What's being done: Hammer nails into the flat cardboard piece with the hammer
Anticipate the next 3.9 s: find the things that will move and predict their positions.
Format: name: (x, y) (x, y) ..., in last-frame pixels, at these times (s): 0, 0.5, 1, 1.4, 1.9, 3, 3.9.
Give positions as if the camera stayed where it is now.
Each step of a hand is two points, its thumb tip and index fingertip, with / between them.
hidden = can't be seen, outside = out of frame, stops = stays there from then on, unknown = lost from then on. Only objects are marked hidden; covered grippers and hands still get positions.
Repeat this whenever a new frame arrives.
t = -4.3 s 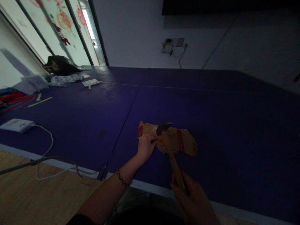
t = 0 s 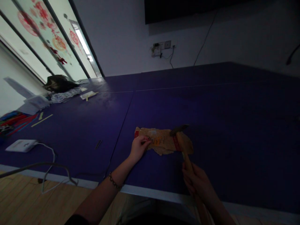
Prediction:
wooden-handled hammer: (187, 160) (187, 160) (187, 160) (188, 160) (162, 160) (160, 161) (160, 160)
right hand: (180, 168)/(182, 170) (181, 168)/(182, 171) (181, 169)/(182, 171) (181, 169)/(183, 172) (163, 183)/(163, 185) (161, 183)/(160, 185) (161, 184)/(160, 185)

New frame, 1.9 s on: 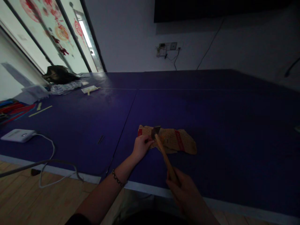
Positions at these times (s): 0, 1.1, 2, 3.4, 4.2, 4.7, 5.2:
wooden-handled hammer: (166, 159) (164, 159) (163, 159) (201, 161) (196, 160) stops
left hand: (153, 142)/(152, 143) (152, 141)/(152, 143) (152, 142)/(152, 143) (151, 144)/(151, 140) (101, 148)/(105, 143) (103, 147)/(107, 142) (104, 146)/(108, 147)
right hand: (166, 180)/(166, 183) (164, 181)/(163, 182) (163, 181)/(162, 182) (195, 169)/(194, 171) (190, 168)/(190, 171) stops

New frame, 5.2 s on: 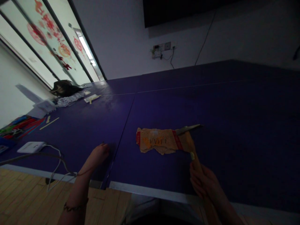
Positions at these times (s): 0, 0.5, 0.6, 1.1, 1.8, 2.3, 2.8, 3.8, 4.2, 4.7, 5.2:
wooden-handled hammer: (195, 159) (193, 160) (193, 160) (193, 159) (192, 158) (167, 158) (168, 159) (159, 160) (159, 161) (156, 161) (185, 159)
small dark nail: (106, 146) (144, 138) (146, 138) (148, 140) (148, 141) (149, 141) (149, 141) (148, 142) (147, 142) (146, 142) (149, 142)
left hand: (106, 152)/(110, 153) (144, 139)/(145, 140) (146, 139)/(146, 140) (147, 141)/(147, 143) (147, 142)/(148, 142) (148, 143)/(149, 143) (149, 143)/(149, 144) stops
right hand: (189, 167)/(191, 170) (186, 167)/(189, 169) (186, 168)/(189, 169) (186, 167)/(189, 170) (185, 167)/(187, 170) (165, 181)/(167, 181) (166, 181)/(168, 182) (162, 181)/(162, 183) (160, 183)/(160, 186) (159, 183)/(160, 186) (179, 174)/(180, 176)

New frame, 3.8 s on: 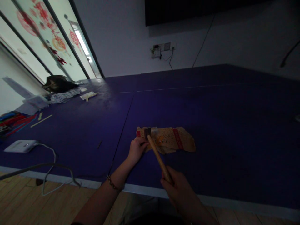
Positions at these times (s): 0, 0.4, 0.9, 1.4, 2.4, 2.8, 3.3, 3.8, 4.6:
wooden-handled hammer: (160, 160) (160, 161) (157, 161) (186, 158) (165, 163) (160, 163) stops
right hand: (162, 181)/(163, 183) (161, 183)/(161, 185) (160, 183)/(160, 185) (179, 173)/(180, 175) (169, 190)/(168, 190) (162, 187)/(161, 189) (162, 187)/(161, 189) (160, 186)/(159, 188) (160, 184)/(160, 187)

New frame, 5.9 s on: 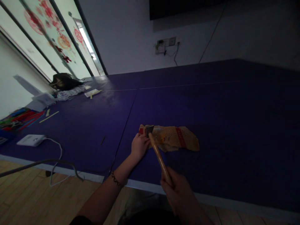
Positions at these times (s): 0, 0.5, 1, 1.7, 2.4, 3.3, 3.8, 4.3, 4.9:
wooden-handled hammer: (160, 159) (196, 156) (196, 157) (192, 157) stops
right hand: (162, 181)/(162, 184) (189, 163)/(190, 166) (189, 163)/(191, 166) (186, 163)/(188, 165) stops

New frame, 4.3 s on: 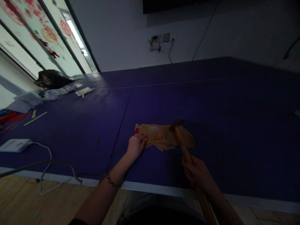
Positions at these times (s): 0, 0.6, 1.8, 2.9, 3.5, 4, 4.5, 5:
wooden-handled hammer: (187, 154) (186, 155) (185, 154) (214, 162) (211, 162) (191, 159) (191, 160) (189, 160)
small dark nail: (147, 138) (145, 135) (143, 127) (128, 141) (132, 137) (144, 130) (142, 131) (147, 133)
left hand: (147, 139)/(146, 145) (145, 136)/(145, 139) (142, 129)/(143, 130) (129, 140)/(129, 141) (134, 137)/(134, 136) (146, 131)/(147, 132) (142, 134)/(142, 132) (147, 135)/(148, 136)
right hand: (180, 162)/(183, 163) (181, 162)/(182, 162) (180, 162)/(182, 163) (209, 176)/(209, 179) (205, 177)/(205, 180) (187, 172)/(188, 176) (187, 173)/(187, 176) (185, 173)/(185, 175)

